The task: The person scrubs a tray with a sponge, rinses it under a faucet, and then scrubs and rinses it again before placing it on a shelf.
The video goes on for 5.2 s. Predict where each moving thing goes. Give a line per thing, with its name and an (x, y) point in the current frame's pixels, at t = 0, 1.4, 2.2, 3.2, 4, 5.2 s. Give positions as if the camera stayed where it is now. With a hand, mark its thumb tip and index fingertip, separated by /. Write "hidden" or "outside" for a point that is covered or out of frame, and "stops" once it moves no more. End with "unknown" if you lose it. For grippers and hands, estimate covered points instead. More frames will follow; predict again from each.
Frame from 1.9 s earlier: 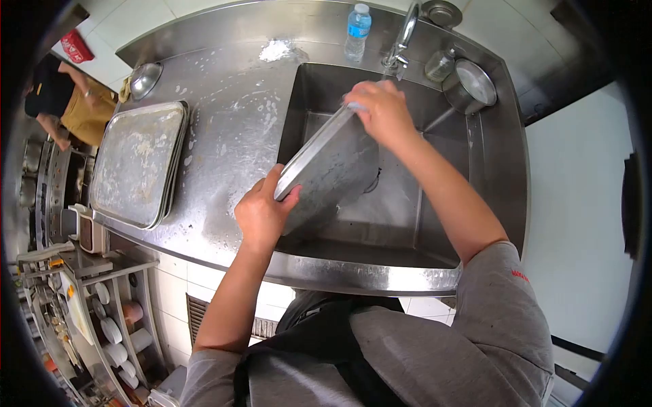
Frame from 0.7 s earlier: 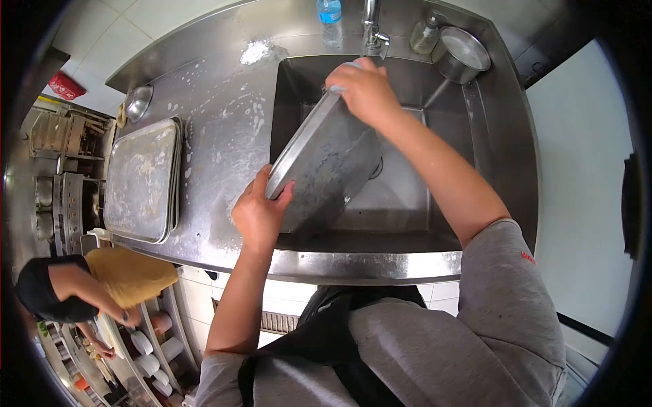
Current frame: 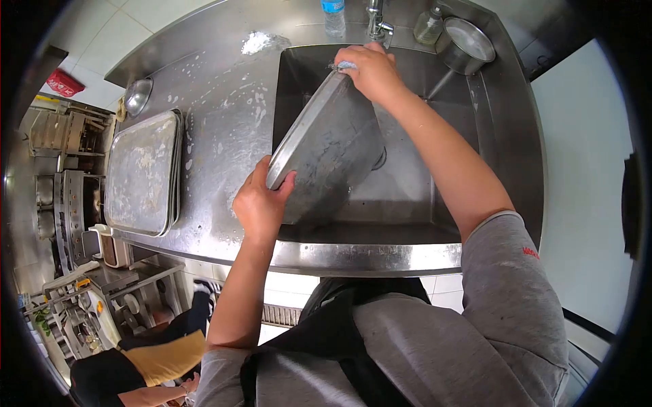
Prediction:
metal baking tray: (328, 148) (311, 160) (319, 151) (332, 152) (329, 155) (277, 182)
light blue sponge: (346, 66) (298, 103) (330, 68) (367, 77) (362, 78) (264, 130)
left hand: (292, 173)/(269, 157) (288, 173)/(263, 163) (293, 177)/(266, 165) (281, 195)/(261, 186) (275, 201)/(255, 191) (195, 185)/(260, 170)
right hand: (348, 69)/(339, 66) (301, 130)/(288, 130) (330, 91)/(317, 88) (353, 80)/(351, 74) (354, 81)/(355, 73) (270, 147)/(258, 145)

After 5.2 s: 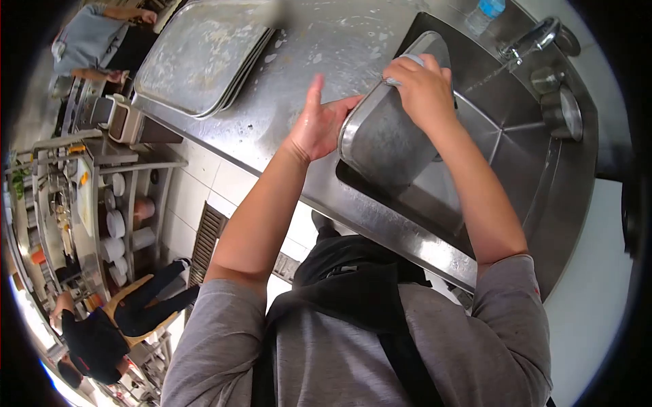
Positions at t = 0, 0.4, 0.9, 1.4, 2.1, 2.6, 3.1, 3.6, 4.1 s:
metal baking tray: (392, 122) (394, 144) (383, 151) (384, 157) (386, 154) (426, 141) (485, 136) (484, 127) (489, 106)
light blue sponge: (403, 67) (392, 83) (370, 97) (371, 85) (383, 73) (461, 147) (520, 147) (520, 123) (533, 91)
dark steel wool scrubber: hidden hidden hidden hidden hidden (443, 151) (506, 145) hidden hidden
left hand: (307, 73)/(380, 100) (365, 168)/(363, 136) (356, 164)/(355, 131) (356, 164)/(356, 132) (357, 164)/(354, 131) (408, 127)/(413, 140) (516, 81)/(508, 101) (475, 129)/(473, 99) (496, 111)/(469, 92)
right hand: (399, 86)/(387, 77) (391, 92)/(380, 89) (372, 120)/(358, 119) (375, 103)/(363, 102) (385, 92)/(372, 92) (449, 135)/(448, 130) (507, 135)/(517, 117) (515, 129)/(518, 102) (524, 101)/(520, 86)

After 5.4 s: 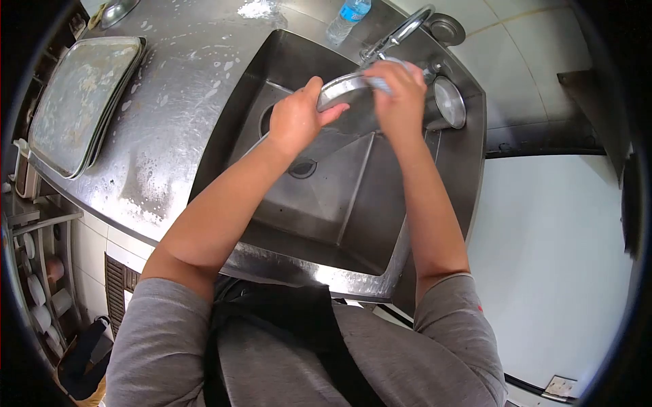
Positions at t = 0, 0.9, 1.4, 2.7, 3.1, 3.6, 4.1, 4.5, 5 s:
metal baking tray: (346, 112) (368, 113) (358, 109) (353, 92) (348, 95) (352, 95) (349, 95) (334, 107) (323, 117)
light blue sponge: (380, 79) (411, 79) (382, 73) (395, 63) (380, 58) (390, 60) (392, 67) (386, 66) (367, 59)
left hand: (344, 109)/(317, 95) (346, 125)/(328, 114) (341, 122)/(322, 113) (331, 108)/(308, 94) (332, 107)/(312, 95) (332, 106)/(312, 94) (330, 109)/(309, 96) (316, 111)/(294, 100) (336, 71)/(308, 62)
right hand: (373, 85)/(368, 74) (408, 86)/(397, 77) (378, 86)/(368, 79) (381, 62)/(379, 50) (367, 64)/(355, 56) (379, 64)/(374, 52) (384, 65)/(385, 56) (376, 62)/(378, 54) (358, 59)/(359, 53)

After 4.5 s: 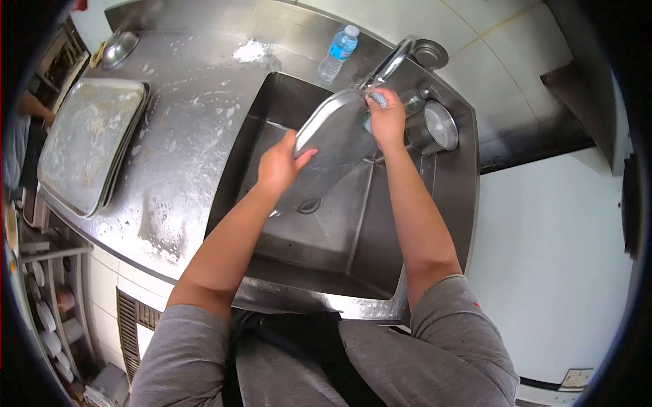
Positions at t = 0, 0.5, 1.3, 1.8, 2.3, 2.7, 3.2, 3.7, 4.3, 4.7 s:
metal baking tray: (331, 148) (322, 159) (317, 163) (314, 161) (311, 159) (310, 160) (318, 159) (316, 158) (318, 156) (312, 160)
light blue sponge: (376, 103) (358, 99) (320, 97) (313, 95) (336, 102) (315, 98) (326, 96) (341, 100) (320, 99) (309, 101)
left hand: (315, 153)/(294, 144) (330, 116)/(304, 109) (316, 114)/(288, 111) (316, 113)/(290, 110) (315, 116)/(286, 113) (314, 118)/(286, 116) (316, 116)/(288, 115) (308, 116)/(280, 115) (307, 116)/(280, 115) (292, 115)/(270, 112)
right hand: (366, 99)/(367, 92) (350, 100)/(350, 94) (321, 100)/(315, 92) (319, 100)/(313, 91) (334, 105)/(330, 95) (315, 104)/(310, 95) (326, 101)/(322, 97) (342, 104)/(336, 97) (327, 104)/(321, 97) (313, 104)/(308, 99)

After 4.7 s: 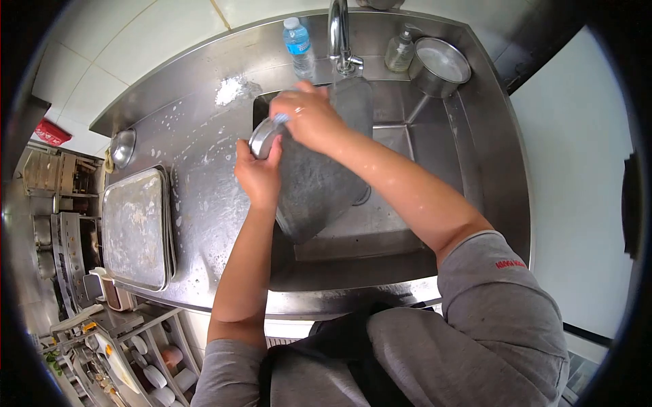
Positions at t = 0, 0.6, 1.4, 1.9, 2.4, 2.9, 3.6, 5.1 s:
metal baking tray: (318, 168) (322, 161) (300, 182) (311, 193) (290, 202) (289, 207) (290, 205) (286, 196)
light blue sponge: (281, 118) (369, 77) (312, 123) (296, 249) (277, 245) (278, 172) (285, 150) (269, 126)
left hand: (277, 138)/(257, 146) (270, 152)/(255, 165) (239, 193)/(252, 181) (261, 229)/(242, 223) (245, 242)/(241, 237) (248, 239)/(239, 230) (247, 238)/(240, 230) (241, 237)/(237, 222)
right hand: (287, 119)/(278, 118) (370, 82)/(364, 76) (306, 129)/(303, 120) (295, 258)/(289, 256) (281, 238)/(273, 236) (275, 181)/(273, 179) (282, 171)/(277, 164) (259, 146)/(263, 136)

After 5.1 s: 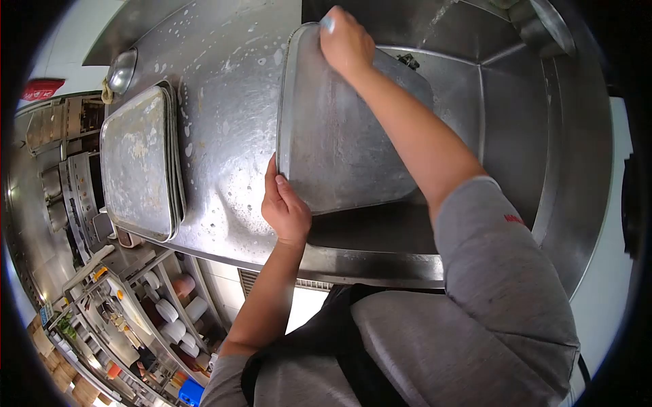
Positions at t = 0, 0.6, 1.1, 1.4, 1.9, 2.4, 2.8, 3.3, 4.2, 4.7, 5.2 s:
metal baking tray: (348, 122) (358, 109) (352, 115) (352, 115) (350, 117) (344, 121) (342, 123) (344, 122) (342, 108) (352, 109) (360, 117)
light blue sponge: (328, 23) (321, 117) (390, 49) (363, 129) (385, 149) (305, 171) (297, 151) (387, 143) (408, 79) (459, 117) (485, 157)
left hand: (278, 176)/(271, 154) (290, 171)/(277, 160) (291, 170)/(273, 161) (291, 170)/(274, 161) (281, 173)/(272, 162) (271, 184)/(273, 163) (270, 187)/(270, 164) (284, 174)/(272, 165) stops
right hand: (310, 49)/(318, 36) (333, 87)/(342, 75) (379, 54)/(387, 48) (358, 127)/(361, 116) (379, 149)/(385, 141) (304, 167)/(304, 163) (296, 161)/(295, 159) (380, 145)/(389, 138) (397, 80)/(403, 80) (449, 117)/(461, 110) (445, 29)/(448, 3)

